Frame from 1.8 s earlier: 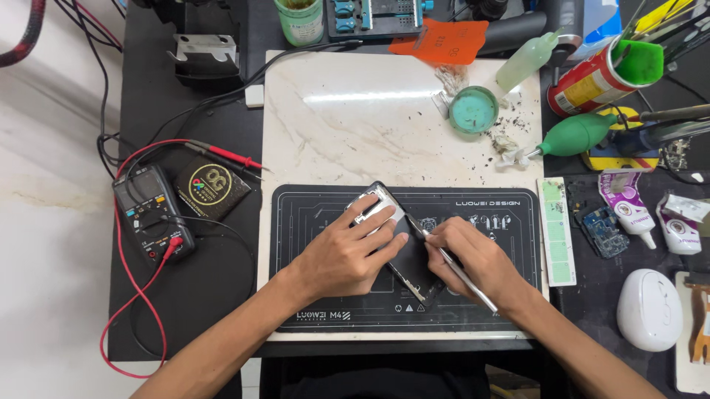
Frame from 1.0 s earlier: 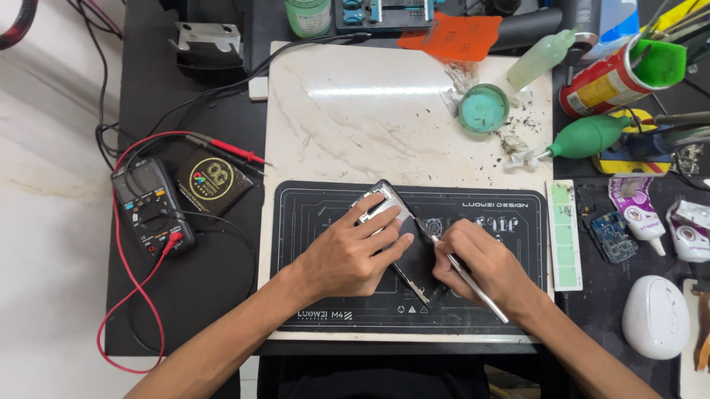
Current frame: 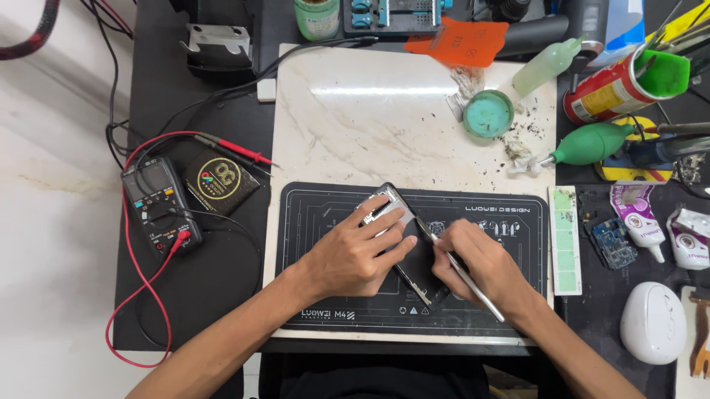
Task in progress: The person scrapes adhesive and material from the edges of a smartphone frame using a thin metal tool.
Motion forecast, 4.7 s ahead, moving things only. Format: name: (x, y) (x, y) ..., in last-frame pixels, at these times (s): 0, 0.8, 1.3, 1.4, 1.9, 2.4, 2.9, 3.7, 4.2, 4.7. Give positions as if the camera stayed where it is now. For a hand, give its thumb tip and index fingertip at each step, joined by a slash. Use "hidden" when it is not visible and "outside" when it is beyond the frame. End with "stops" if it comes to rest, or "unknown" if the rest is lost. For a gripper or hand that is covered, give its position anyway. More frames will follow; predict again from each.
thin silver metal scraping knife: (461, 274) (459, 263) (453, 258) (455, 256) (454, 257) (451, 250) (465, 250) (481, 262) (492, 257) (472, 264)
right hand: (436, 253)/(442, 243) (433, 250)/(437, 235) (433, 248)/(438, 233) (433, 247)/(437, 232) (429, 245)/(436, 234) (428, 242)/(435, 229) (442, 235)/(451, 226) (466, 252)/(468, 240) (469, 238)/(476, 230) (442, 248)/(450, 237)

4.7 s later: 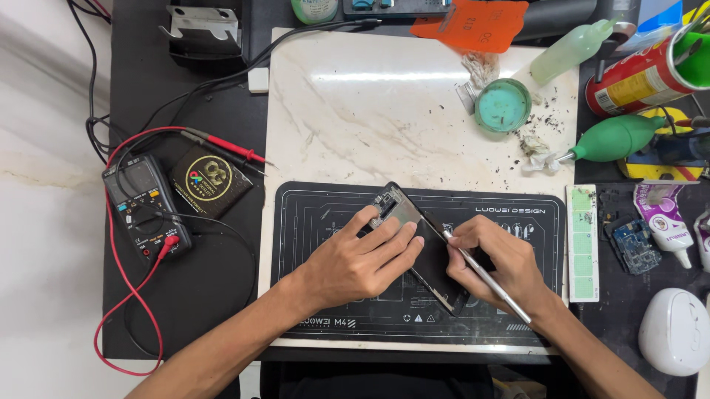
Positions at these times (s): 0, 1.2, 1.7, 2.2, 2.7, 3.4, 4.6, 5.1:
right hand: (449, 254)/(459, 243) (452, 267)/(460, 257) (451, 268)/(459, 257) (450, 266)/(459, 257) (457, 262)/(463, 248) (453, 262)/(459, 248) (449, 260)/(455, 244) (449, 262)/(453, 246)

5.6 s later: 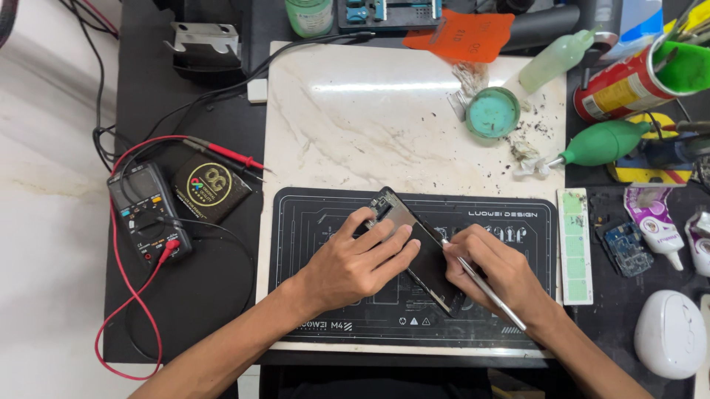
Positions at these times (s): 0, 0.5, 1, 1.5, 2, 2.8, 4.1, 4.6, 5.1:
thin silver metal scraping knife: (477, 278) (472, 275) (474, 277) (467, 269) (469, 274) (467, 270) (460, 267) stops
right hand: (445, 262)/(448, 246) (443, 263)/(446, 246) (443, 262)/(447, 248) (442, 259)/(445, 243) (441, 261)/(444, 246) (441, 259)/(442, 242) (433, 253)/(434, 236) stops

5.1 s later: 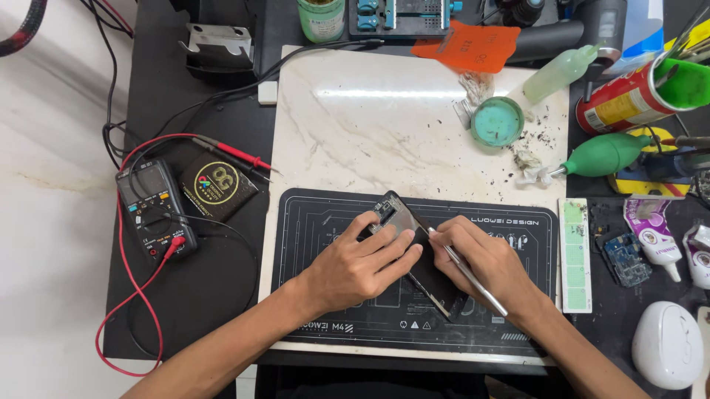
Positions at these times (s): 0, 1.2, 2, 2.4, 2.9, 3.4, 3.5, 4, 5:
black and silver smartphone frame: (420, 257) (420, 258) (417, 257) (427, 271) stops
thin silver metal scraping knife: (460, 265) (458, 266) (482, 257) (470, 280) (465, 275) (468, 279) (471, 282) (470, 283) (465, 278)
left hand: (402, 260)/(415, 247) (403, 262)/(414, 249) (396, 266)/(410, 251) (408, 275)/(423, 263) stops
right hand: (434, 252)/(438, 238) (433, 252)/(437, 238) (451, 237)/(456, 225) (438, 261)/(447, 251) (437, 261)/(445, 248) (437, 263)/(446, 248) (439, 265)/(447, 250) (439, 266)/(448, 255) (434, 262)/(442, 249)

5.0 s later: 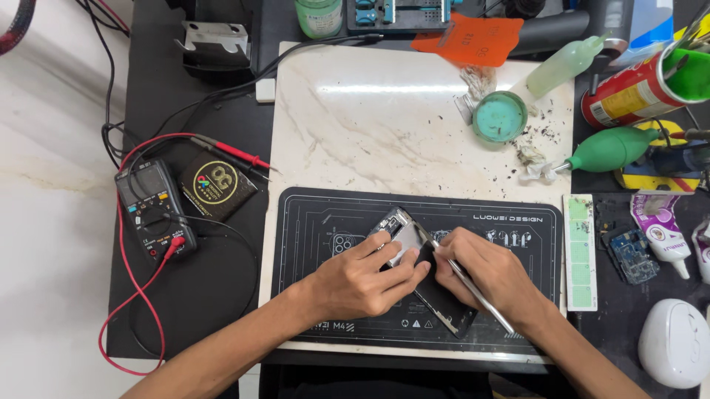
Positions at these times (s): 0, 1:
thin silver metal scraping knife: (466, 279) (457, 265)

